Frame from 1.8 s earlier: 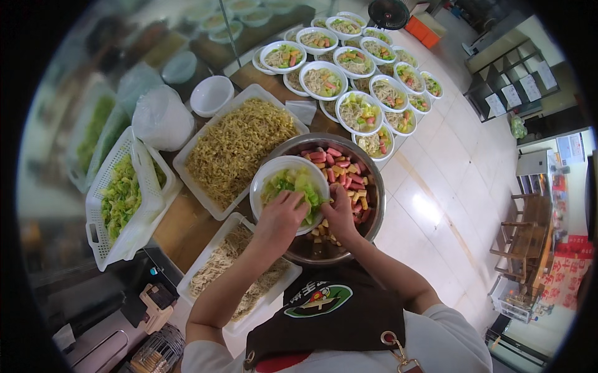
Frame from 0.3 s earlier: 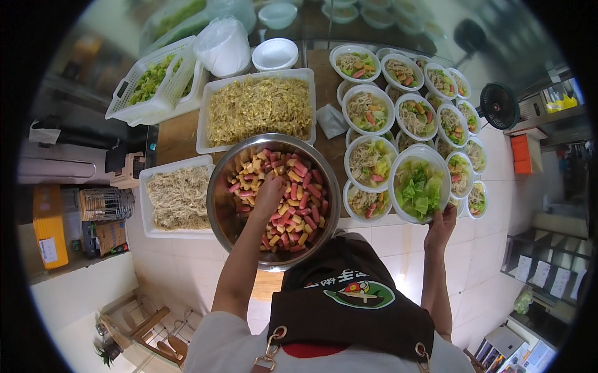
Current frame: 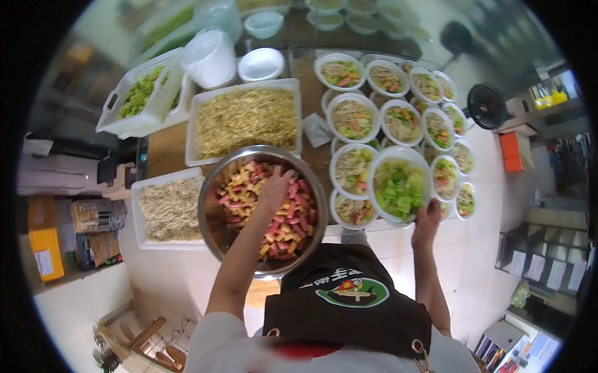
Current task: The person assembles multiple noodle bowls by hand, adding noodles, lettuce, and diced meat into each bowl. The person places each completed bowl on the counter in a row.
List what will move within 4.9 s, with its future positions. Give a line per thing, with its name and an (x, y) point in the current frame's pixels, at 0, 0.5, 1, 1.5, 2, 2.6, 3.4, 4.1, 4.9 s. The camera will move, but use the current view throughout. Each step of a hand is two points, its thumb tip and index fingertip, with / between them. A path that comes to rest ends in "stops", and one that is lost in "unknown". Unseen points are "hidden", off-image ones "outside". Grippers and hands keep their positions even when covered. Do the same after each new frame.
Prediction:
white plastic bowl: (400, 186) (426, 182) (479, 172) (476, 175) stops
white plastic bowl: (261, 65) (261, 65) (261, 65) (261, 65) (261, 65) (257, 63) (306, 64) (389, 181) (333, 173)
left hand: (284, 184)/(287, 177) (423, 194)/(430, 180) (461, 192)/(470, 177) (401, 190)/(405, 175) (296, 108)/(293, 100) (259, 74)/(259, 73) (312, 96)/(313, 86) (270, 171)/(262, 158) (218, 112)/(214, 102)
right hand: (420, 207)/(424, 197) (422, 201)/(428, 192) (468, 192)/(470, 190) (469, 197)/(467, 195) (482, 213)/(479, 211) (468, 242)/(464, 240) (431, 202)/(423, 199) (408, 190)/(406, 182) (356, 173)/(353, 163)

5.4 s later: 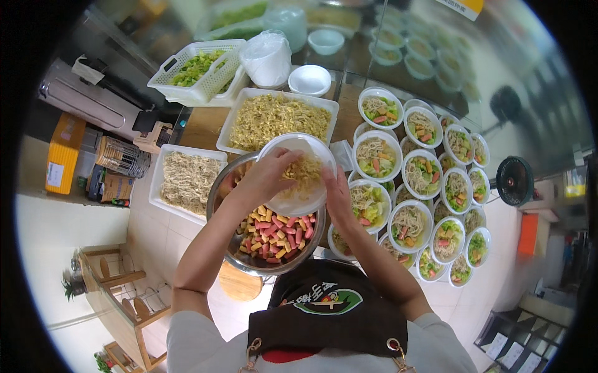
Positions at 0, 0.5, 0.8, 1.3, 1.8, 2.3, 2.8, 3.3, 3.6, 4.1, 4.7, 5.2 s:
white plastic bowl: (296, 174) (295, 168) (293, 165) (285, 166) (287, 167) (282, 168) (277, 167) (286, 191) (316, 215) (320, 186) (276, 186) (279, 190)
handful of bean sprouts: (302, 173) (294, 171) (285, 169) (280, 155) (291, 174) (274, 173) (287, 176) (288, 196) (317, 221) (322, 192) (277, 192) (279, 196)
left hand: (293, 181)/(302, 155) (294, 182)/(301, 174) (282, 159)/(288, 146) (296, 194)/(306, 185) (285, 171)/(293, 163) (262, 164)/(270, 151) (272, 183)/(276, 169) (263, 168)/(263, 161) (268, 139)/(265, 133) (262, 114)/(266, 114) (181, 177)/(178, 174) (183, 193)/(181, 183)
right hand: (327, 169)/(321, 161) (341, 170)/(332, 159) (336, 165)/(326, 153) (331, 164)/(319, 154) (332, 165)/(321, 153) (324, 164)/(313, 154) (320, 164)/(311, 153) (321, 185)/(312, 181) (349, 216)/(344, 207) (354, 188)/(349, 181) (302, 177)/(299, 173) (302, 184)/(303, 179)

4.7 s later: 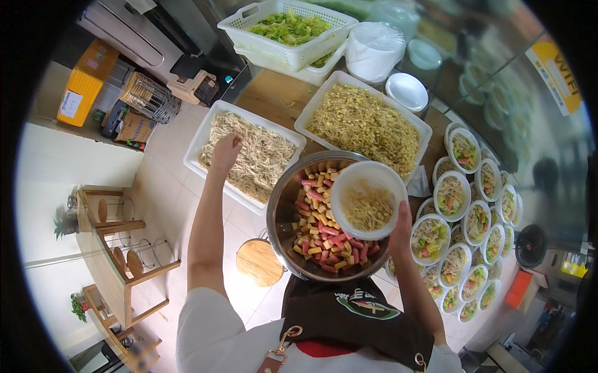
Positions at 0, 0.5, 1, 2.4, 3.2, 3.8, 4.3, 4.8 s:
white plastic bowl: (369, 200) (368, 203) (340, 195) (288, 219) (339, 186) (344, 176) (325, 122) (320, 99)
handful of bean sprouts: (369, 206) (366, 209) (338, 201) (286, 229) hidden hidden hidden hidden
handful of pale noodles: hidden (234, 160) (237, 151) (294, 226) (340, 181) (345, 172) (326, 121) hidden
handful of chopped lettuce: hidden hidden hidden hidden hidden (312, 33) (295, 11) (328, 97)
left hand: (243, 147)/(239, 141) (234, 162)/(234, 150) (238, 157)/(240, 151) (272, 216)/(291, 203) (294, 35)/(294, 24) (311, 41)/(318, 31) (293, 18)/(303, 12) (322, 100)/(337, 87)
right hand: (405, 203)/(394, 194) (401, 210)/(395, 200) (374, 198)/(365, 191) (328, 216)/(316, 204) (370, 201)/(365, 191) (370, 197)/(365, 188) (356, 134)/(355, 134) (349, 113)/(346, 110)

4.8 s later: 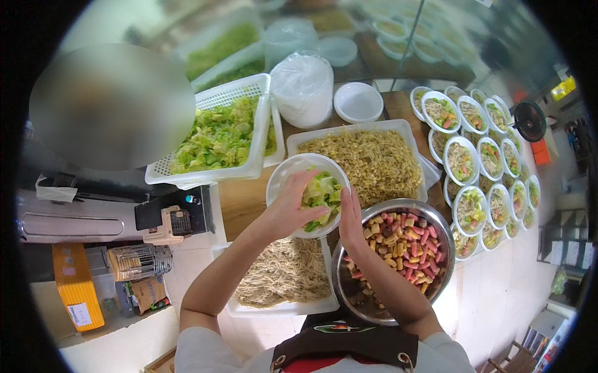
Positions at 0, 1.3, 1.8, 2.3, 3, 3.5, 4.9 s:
white plastic bowl: (308, 195) (334, 206) (396, 243) (473, 263) (485, 247) (487, 235) (533, 170)
handful of chopped lettuce: (320, 194) (340, 209) (409, 249) (475, 267) (487, 249) (489, 237) (532, 171)
left hand: (318, 202)/(319, 176) (246, 143)/(250, 134) (412, 257)/(421, 246) (413, 266)/(413, 260) (395, 268)/(392, 259) (404, 240)/(399, 231) (509, 214)/(512, 206)
right hand: (347, 189)/(337, 182) (374, 206)/(363, 197) (438, 241)/(422, 228) (497, 267)/(486, 257) (508, 250)/(497, 241) (512, 233)/(499, 226) (547, 180)/(537, 174)

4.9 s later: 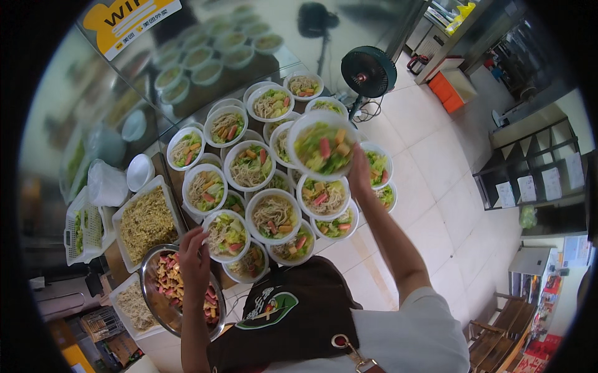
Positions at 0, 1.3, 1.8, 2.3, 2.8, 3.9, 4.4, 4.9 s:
white plastic bowl: (323, 145) (335, 128) stops
white plastic bowl: (140, 173) (140, 173) (140, 173) (138, 173) (124, 170) (178, 247) (160, 262) (201, 241)
handful of chopped lettuce: (320, 147) (331, 130) hidden hidden hidden hidden hidden hidden
handful of bean sprouts: hidden hidden hidden hidden hidden (112, 234) (170, 262) (211, 241)
left hand: (204, 247)/(206, 235) (167, 287)/(166, 288) (147, 183)/(145, 183) (150, 182)/(148, 181) (130, 181)/(128, 178) (115, 244)/(107, 233) (148, 272)/(141, 263) (149, 252)/(145, 248)
right hand: (357, 145)/(342, 143) (348, 120)/(343, 116) (255, 257)/(254, 258) (274, 251)/(270, 254) (244, 245)/(242, 246) (192, 240)/(193, 231) (170, 244)/(169, 241) (214, 224)/(217, 224)

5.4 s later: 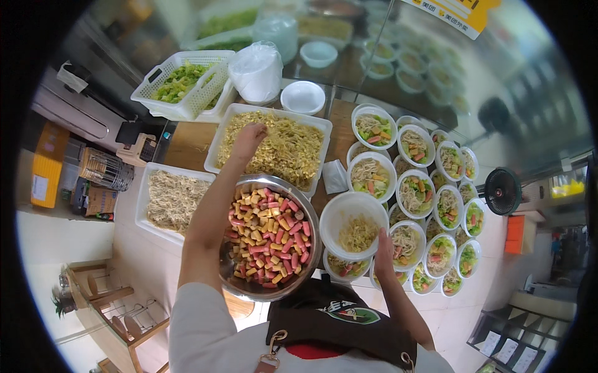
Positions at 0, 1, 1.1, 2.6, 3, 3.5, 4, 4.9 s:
white plastic bowl: (354, 226) (301, 223) (301, 223) (238, 216) (255, 222) (231, 209) (256, 231) (275, 223)
handful of bean sprouts: (358, 233) (307, 229) (307, 230) (249, 223) (263, 229) (240, 214) (262, 237) (281, 231)
handful of pale noodles: hidden (158, 209) (159, 209) (230, 209) (254, 216) (231, 207) (258, 230) (277, 222)
left hand: (265, 136)/(266, 130) (171, 209)/(160, 205) (172, 210)/(162, 206) (223, 220)/(229, 209) (166, 204)/(165, 199) (169, 208)/(169, 195) (229, 214)/(232, 212) (199, 196)/(199, 193)
right hand: (382, 229)/(374, 223) (330, 219)/(327, 217) (330, 219)/(326, 217) (266, 212)/(262, 208) (282, 218)/(280, 216) (259, 203)/(257, 198) (285, 227)/(283, 220) (307, 223)/(302, 221)

